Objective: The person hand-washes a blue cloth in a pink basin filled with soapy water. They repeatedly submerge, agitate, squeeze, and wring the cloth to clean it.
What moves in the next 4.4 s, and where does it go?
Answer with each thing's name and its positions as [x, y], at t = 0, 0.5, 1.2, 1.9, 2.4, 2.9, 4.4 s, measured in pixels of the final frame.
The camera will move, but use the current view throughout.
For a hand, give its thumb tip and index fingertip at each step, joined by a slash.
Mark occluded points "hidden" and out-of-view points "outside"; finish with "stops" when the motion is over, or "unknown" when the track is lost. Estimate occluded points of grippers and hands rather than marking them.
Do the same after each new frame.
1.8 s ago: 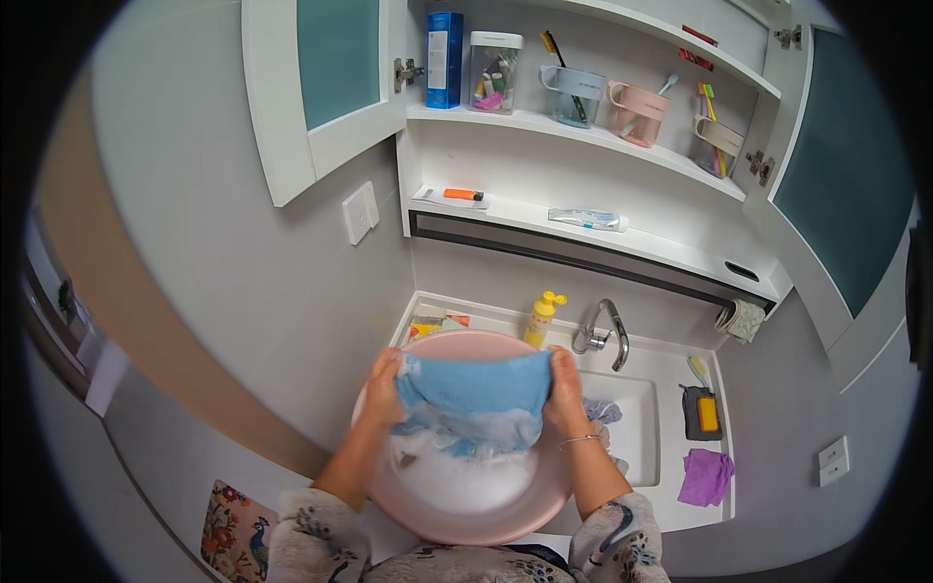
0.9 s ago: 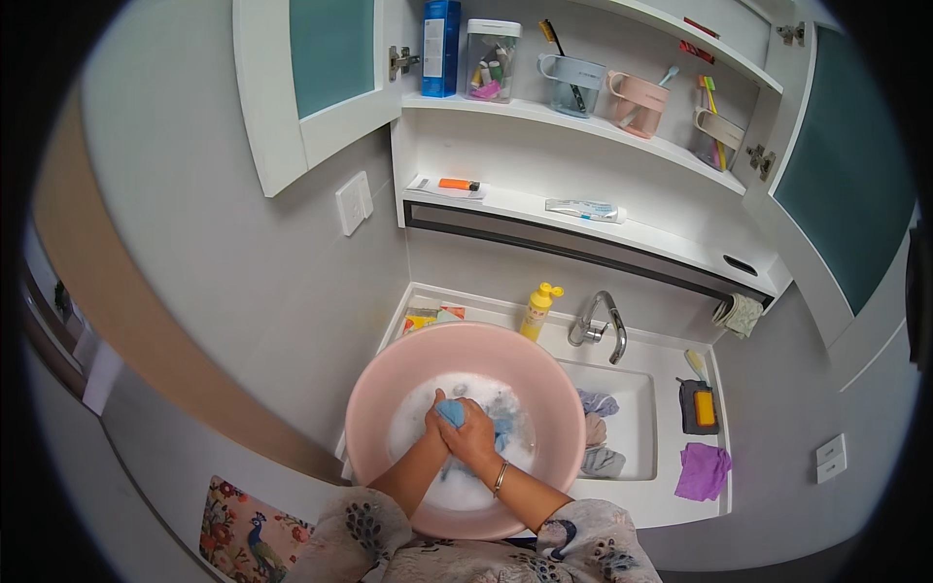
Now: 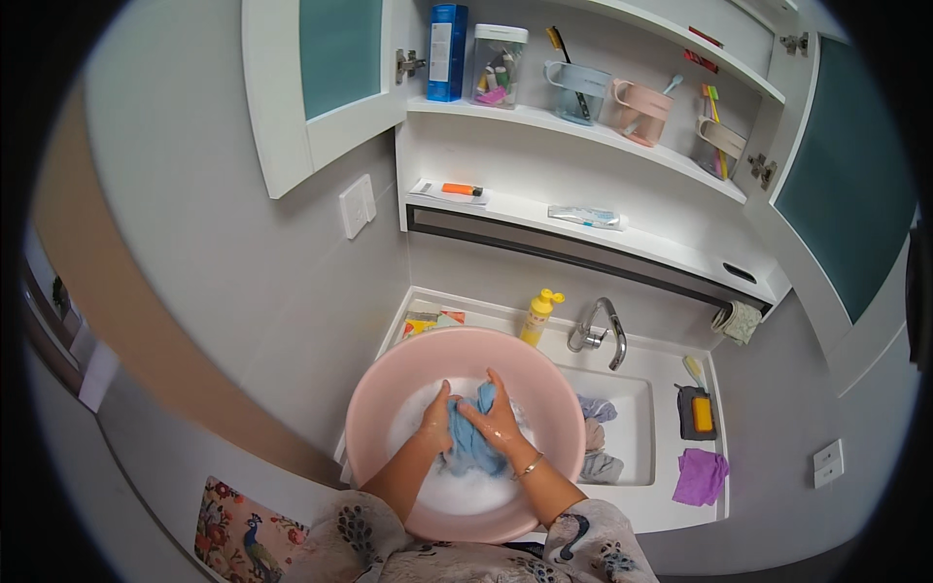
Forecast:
left hand: [451, 388]/[469, 397] [452, 390]/[458, 389] [469, 393]/[479, 401] [468, 397]/[487, 408] [435, 395]/[441, 393] [464, 385]/[485, 401] [460, 401]/[462, 400]
right hand: [468, 399]/[491, 375] [470, 414]/[477, 395] [486, 385]/[490, 389] [465, 387]/[473, 390] [445, 407]/[444, 403] [458, 383]/[465, 385] [499, 383]/[498, 377]

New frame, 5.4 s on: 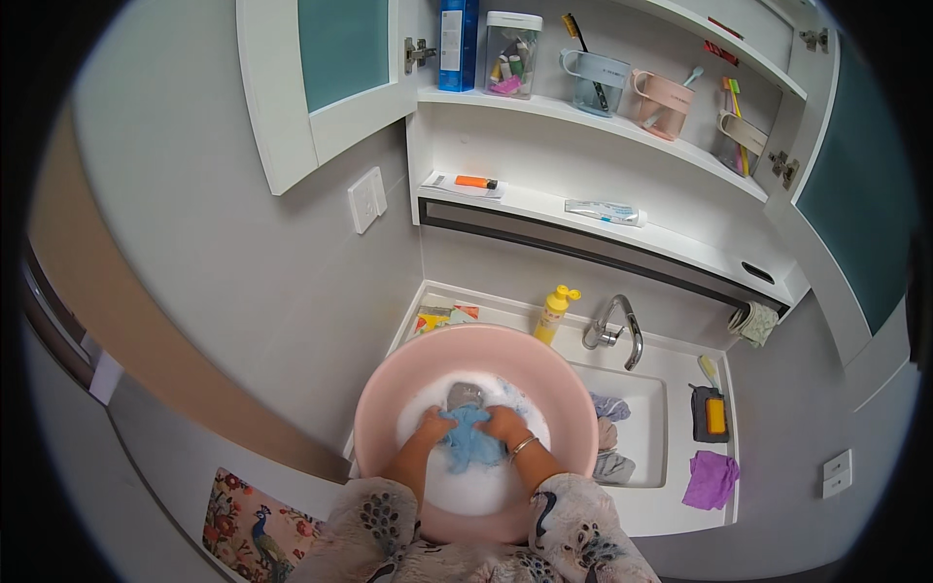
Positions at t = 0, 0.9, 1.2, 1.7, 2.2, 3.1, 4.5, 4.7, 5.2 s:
light blue cloth: [469, 439] [485, 432] [489, 425] [486, 435] [490, 420] [474, 446] [482, 415] [467, 428] [483, 409]
left hand: [455, 414]/[439, 404] [469, 380]/[478, 391] [472, 387]/[479, 390] [476, 385]/[487, 392] [465, 384]/[462, 374] [430, 480]/[435, 473] [416, 382]/[425, 374] [415, 406]/[424, 399] [416, 379]/[419, 372]
right hand: [477, 423]/[487, 412] [485, 394]/[498, 376] [488, 400]/[496, 384] [493, 393]/[501, 399] [529, 412]/[531, 404] [524, 466]/[517, 457] [550, 393]/[551, 372] [517, 428]/[522, 414] [552, 392]/[550, 395]

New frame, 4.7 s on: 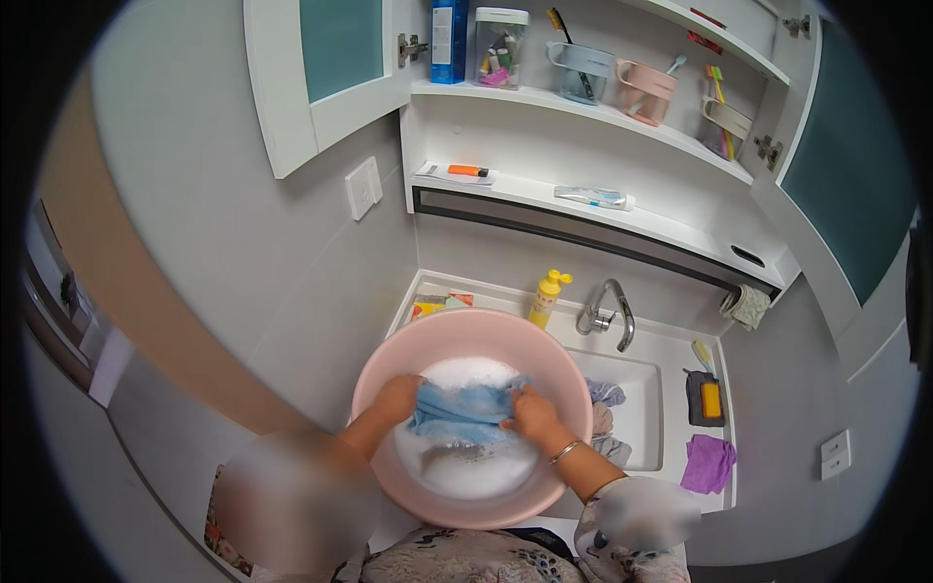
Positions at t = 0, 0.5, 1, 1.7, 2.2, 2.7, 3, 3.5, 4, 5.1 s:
light blue cloth: [464, 411] [478, 389] [476, 427] [481, 419] [487, 419] [483, 419] [463, 409] [485, 413] [474, 413] [477, 418]
left hand: [412, 390]/[420, 383] [412, 360]/[416, 353] [460, 384]/[475, 392] [457, 379]/[464, 376] [465, 382]/[477, 385] [474, 384]/[475, 381] [445, 372]/[448, 368] [448, 379]/[467, 383] [471, 384]/[469, 378] [476, 381]/[481, 388]
right hand: [513, 411]/[517, 397] [546, 371]/[544, 374] [474, 379]/[484, 380] [490, 402]/[489, 391] [466, 384]/[477, 388] [489, 386]/[490, 380] [471, 389]/[469, 376] [445, 397]/[449, 400] [492, 404]/[501, 404] [493, 394]/[492, 393]

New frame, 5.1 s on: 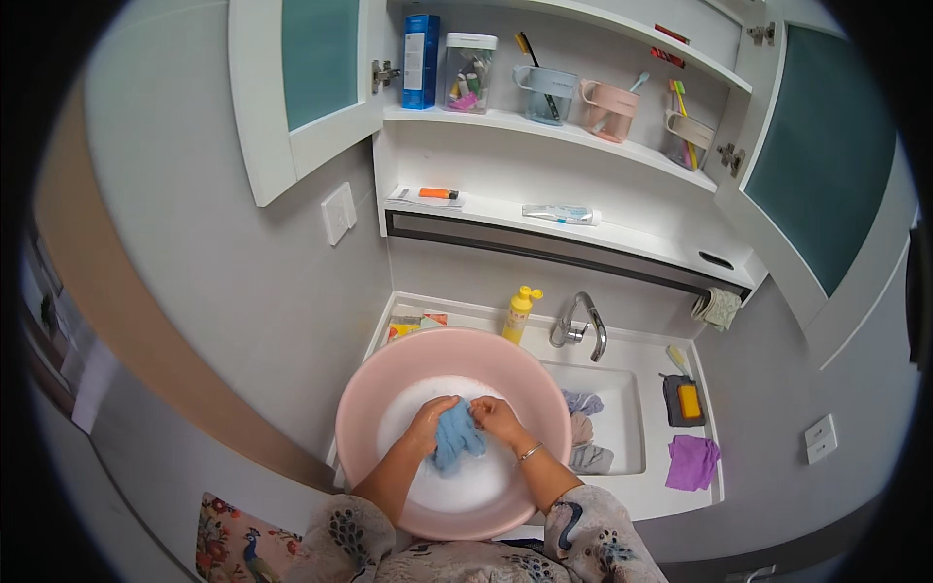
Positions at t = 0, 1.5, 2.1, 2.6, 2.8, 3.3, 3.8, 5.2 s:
left hand: [453, 398]/[458, 404] [435, 392]/[442, 397] [428, 397]/[442, 398] [448, 387]/[464, 396] [430, 390]/[442, 392] [447, 389]/[461, 397] [437, 401]/[442, 400] [450, 392]/[459, 401]
right hand: [471, 410]/[470, 409] [478, 376]/[477, 389] [433, 399]/[437, 404] [480, 373]/[481, 380] [452, 391]/[453, 391] [451, 399]/[458, 390] [437, 403]/[442, 411] [464, 384]/[469, 402]

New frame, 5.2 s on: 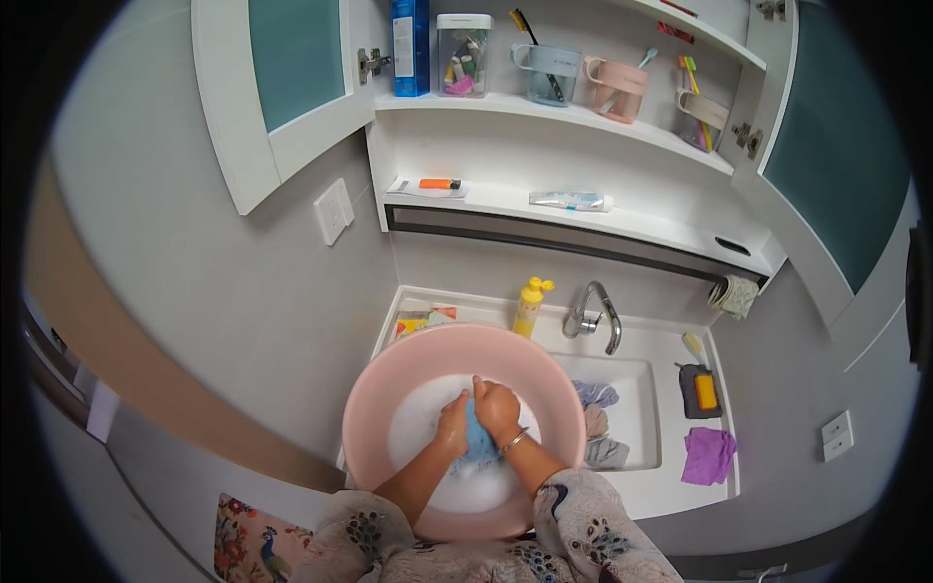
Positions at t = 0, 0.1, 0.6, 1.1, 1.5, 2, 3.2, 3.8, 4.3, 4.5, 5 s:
light blue cloth: [477, 439] [468, 444] [456, 431] [475, 417] [483, 429] [463, 417] [473, 434] [449, 418] [457, 421] [452, 419] [450, 390]
left hand: [456, 390]/[466, 398] [452, 393]/[465, 399] [431, 411]/[427, 413] [440, 386]/[451, 390] [447, 392]/[460, 400] [426, 381]/[433, 378] [431, 427]/[434, 420] [417, 375]/[415, 367] [441, 380]/[442, 375] [430, 382]/[433, 378] [405, 354]/[403, 347]
right hand: [470, 383]/[475, 400] [454, 396]/[462, 411] [460, 409]/[469, 409] [442, 406]/[447, 408] [446, 404]/[454, 416] [485, 410]/[494, 399] [516, 416]/[519, 414] [475, 421]/[479, 426] [467, 415]/[468, 425] [478, 399]/[475, 412] [512, 342]/[526, 342]

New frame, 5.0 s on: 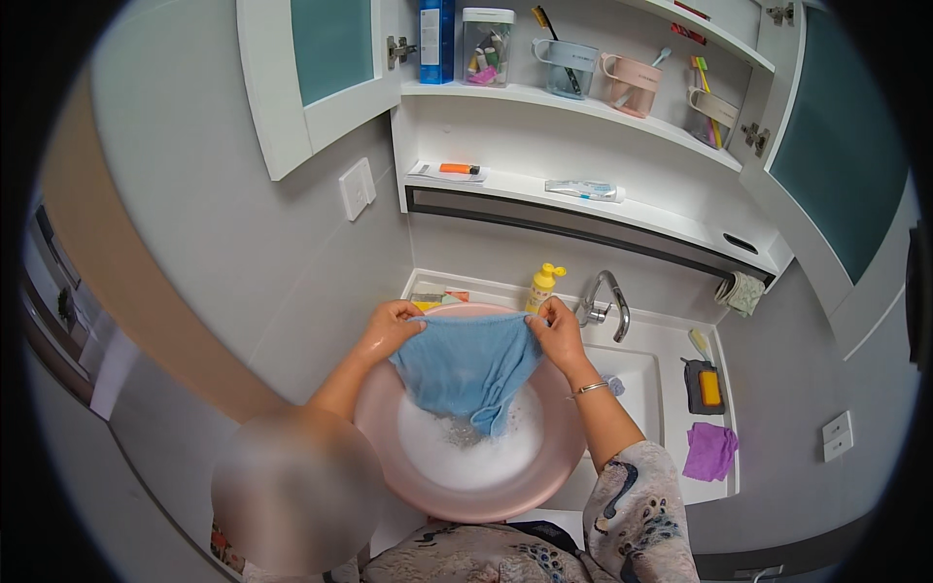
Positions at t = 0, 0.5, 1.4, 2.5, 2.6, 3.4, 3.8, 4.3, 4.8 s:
light blue cloth: [466, 366] [469, 433] [470, 427] [466, 405] [477, 402] [468, 415] [465, 400] [471, 409] [482, 410]
left hand: [426, 328]/[424, 322] [429, 451]/[426, 443] [410, 399]/[407, 396] [420, 369]/[423, 372] [422, 365]/[425, 368] [412, 419]/[409, 414] [402, 371]/[409, 368] [455, 378]/[470, 387] [461, 383]/[453, 380]
right hand: [529, 323]/[542, 324] [521, 429]/[527, 427] [530, 401]/[532, 405] [500, 421]/[518, 425] [501, 421]/[519, 425] [510, 391]/[514, 379] [520, 395]/[512, 387] [473, 386]/[484, 374] [501, 382]/[510, 376]

